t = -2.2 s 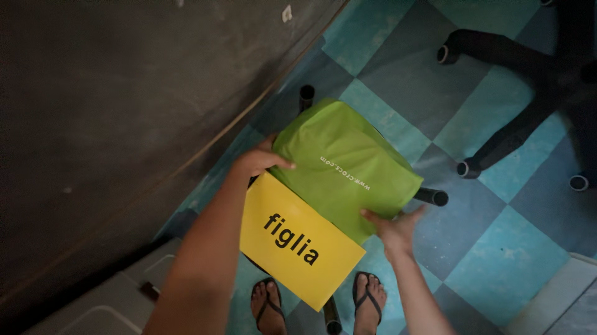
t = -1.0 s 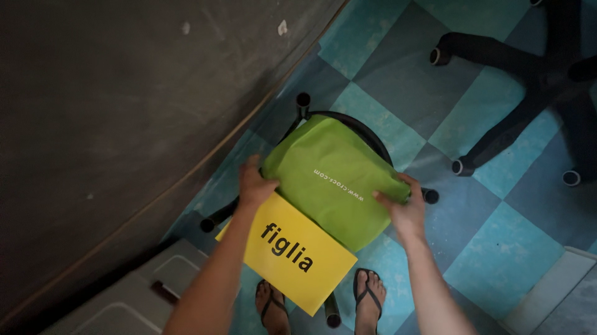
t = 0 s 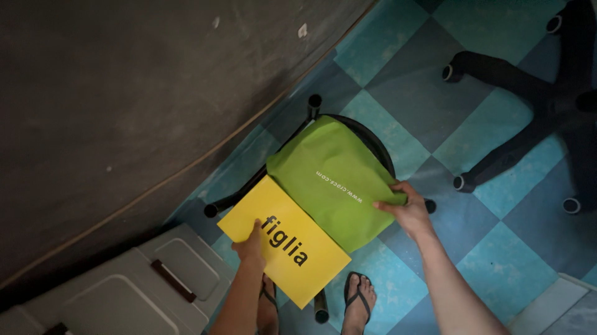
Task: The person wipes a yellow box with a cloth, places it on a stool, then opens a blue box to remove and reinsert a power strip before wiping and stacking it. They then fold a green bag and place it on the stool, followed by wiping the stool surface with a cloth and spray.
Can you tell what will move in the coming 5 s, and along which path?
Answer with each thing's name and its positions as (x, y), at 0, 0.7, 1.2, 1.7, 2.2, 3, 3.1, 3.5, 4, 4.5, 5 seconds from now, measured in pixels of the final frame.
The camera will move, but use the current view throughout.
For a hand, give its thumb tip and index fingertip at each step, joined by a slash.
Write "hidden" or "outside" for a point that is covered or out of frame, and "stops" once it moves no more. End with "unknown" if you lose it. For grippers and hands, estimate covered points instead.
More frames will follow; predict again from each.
green Crocs bag: (333, 181) (335, 176) (344, 177) (367, 167) (367, 140) (347, 195) (346, 186) (345, 179) (346, 180) (342, 182) (341, 174)
left hand: (258, 218)/(238, 239) (267, 204)/(228, 215) (311, 170)/(270, 145) (337, 166)/(329, 162) (321, 227)/(323, 221) (344, 153)/(328, 111) (339, 139)/(326, 117) (318, 109)/(312, 123) (344, 133)/(326, 117) (326, 138)/(299, 131) (295, 140)/(284, 144)
right hand: (375, 204)/(387, 190) (371, 200)/(398, 160) (355, 223)/(362, 222) (384, 202)/(383, 206) (396, 162)/(398, 156) (369, 170)/(366, 166) (367, 161)/(363, 143) (379, 148)/(395, 150) (385, 155)/(387, 174) (373, 143)/(376, 140) (385, 174)/(396, 161)

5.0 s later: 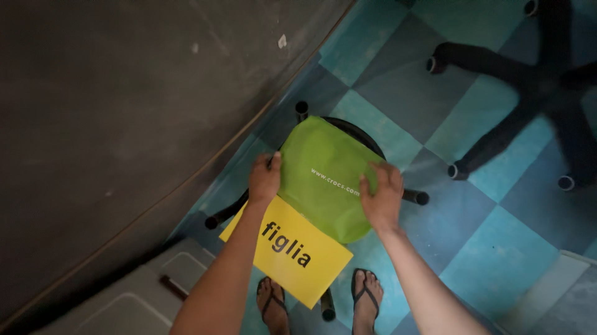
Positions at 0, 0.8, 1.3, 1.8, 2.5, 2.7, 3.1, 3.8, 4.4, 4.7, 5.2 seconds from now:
green Crocs bag: (329, 179) (290, 155) stops
left hand: (278, 154)/(270, 158) (344, 206)/(347, 196) outside outside outside outside outside outside outside outside unknown
right hand: (365, 177)/(373, 164) outside outside outside outside outside outside outside unknown

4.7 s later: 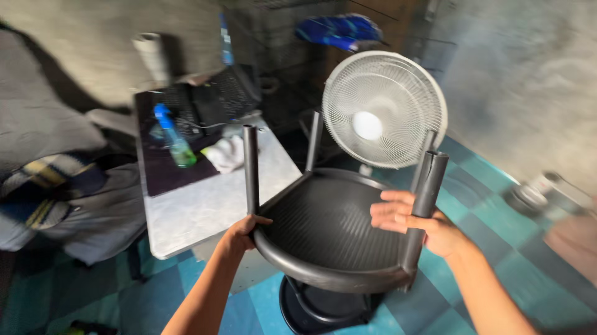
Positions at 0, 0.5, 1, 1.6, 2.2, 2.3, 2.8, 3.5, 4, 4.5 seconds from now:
black plastic rack tray with four legs: (334, 226) (272, 180) (260, 200) (262, 221) (273, 233) (273, 229) (276, 223) (278, 225) (275, 225) (278, 231)
white cloth: (225, 153) (225, 153) (225, 153) (225, 153) (225, 153) (237, 144) (221, 117) (181, 205) (175, 202) (179, 183)
left hand: (269, 220)/(272, 222) (160, 177)/(169, 182) (135, 217)/(136, 212) (146, 220)/(144, 227) (149, 209)/(163, 225) (153, 213)/(160, 228) (151, 219)/(163, 228) (151, 226)/(136, 241) (138, 196)/(134, 196) (136, 197)/(133, 189)
right hand: (402, 215)/(389, 198) (174, 166)/(187, 167) (112, 209)/(122, 198) (216, 164)/(221, 155) (220, 154)/(223, 152) (222, 149)/(230, 153) (222, 123)/(224, 120) (172, 218)/(168, 198) (168, 216)/(167, 201) (158, 197)/(161, 183)

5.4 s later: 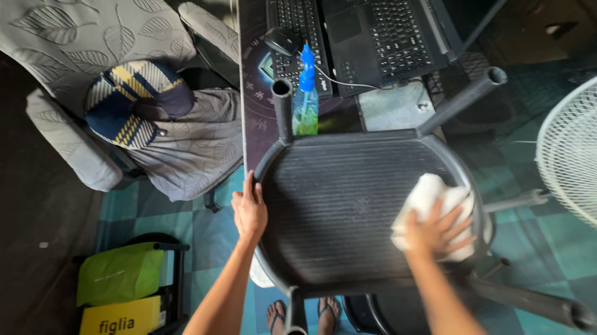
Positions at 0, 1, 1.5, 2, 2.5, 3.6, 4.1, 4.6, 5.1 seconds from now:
black plastic rack tray with four legs: (366, 212) (384, 217) (389, 213) (379, 218) (372, 205) (361, 206) (374, 223) (374, 252) (373, 241)
white cloth: (433, 218) (355, 156) (319, 155) (276, 180) (259, 194) (365, 256) (426, 293) (439, 306) (476, 219)
left hand: (259, 186)/(250, 171) (263, 180)/(257, 167) (270, 179)/(263, 165) (261, 188)/(258, 174) (254, 209)/(261, 196) (280, 221)/(265, 198) (293, 238)/(277, 211) (378, 248)/(377, 200) (370, 251)/(375, 200)
right hand: (415, 207)/(433, 196) (366, 166)/(361, 149) (305, 164)/(310, 150) (310, 186)/(302, 166) (275, 213)/(268, 190) (355, 265)/(352, 253) (424, 293)/(431, 270) (399, 279)/(433, 273) (429, 212)/(446, 197)

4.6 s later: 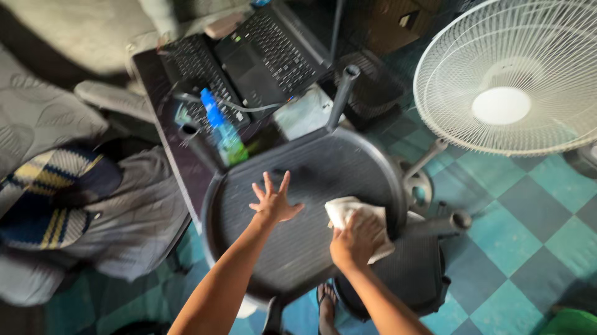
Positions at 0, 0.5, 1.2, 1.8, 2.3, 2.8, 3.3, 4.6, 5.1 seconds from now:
black plastic rack tray with four legs: (303, 214) (308, 195) (309, 215) (305, 188) (301, 174) (299, 181) (290, 191) (267, 178) (267, 178)
white cloth: (358, 225) (348, 154) (423, 167) (369, 188) (360, 151) (394, 185) (331, 217) (274, 202) (263, 205)
green spray bottle with blue nozzle: (223, 129) (223, 129) (223, 129) (223, 129) (223, 129) (223, 129) (223, 129) (221, 120) (271, 154)
left hand: (304, 209)/(289, 172) (303, 216)/(290, 174) (342, 201)/(323, 166) (336, 198)/(323, 170) (339, 199)/(323, 169) (341, 196)/(325, 168) (259, 173)/(246, 167) (216, 170)/(218, 170) (249, 199)/(242, 200)
right hand: (336, 229)/(357, 210) (333, 165)/(339, 148) (430, 163)/(427, 153) (372, 201)/(365, 185) (363, 152)/(354, 143) (415, 191)/(403, 186) (353, 199)/(355, 200) (211, 120)/(221, 111) (251, 134)/(257, 108)

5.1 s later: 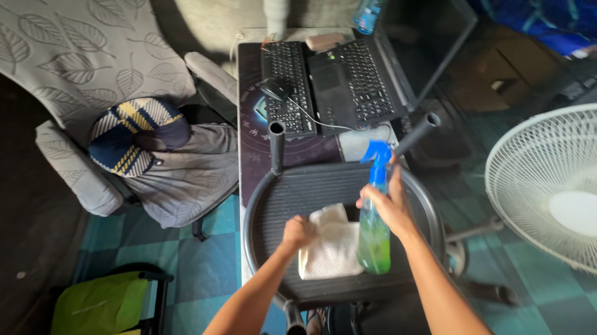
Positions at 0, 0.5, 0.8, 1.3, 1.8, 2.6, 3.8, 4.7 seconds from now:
white cloth: (329, 244) (265, 215) (270, 220) (253, 222) (276, 220) (308, 212) (303, 247) (303, 247)
green spray bottle with blue nozzle: (375, 214) (392, 277) (403, 280) (369, 273) (375, 273) (419, 285) (353, 153) (353, 153)
left hand: (316, 229)/(309, 225) (252, 208)/(247, 195) (258, 211)/(253, 195) (241, 216)/(234, 201) (262, 214)/(265, 200) (299, 207)/(299, 201) (281, 180)/(287, 178) outside
right hand: (366, 188)/(381, 163) (368, 241)/(373, 240) (382, 242)/(388, 243) (342, 242)/(347, 241) (350, 244)/(353, 239) (394, 244)/(402, 241) (358, 181)/(366, 168) outside

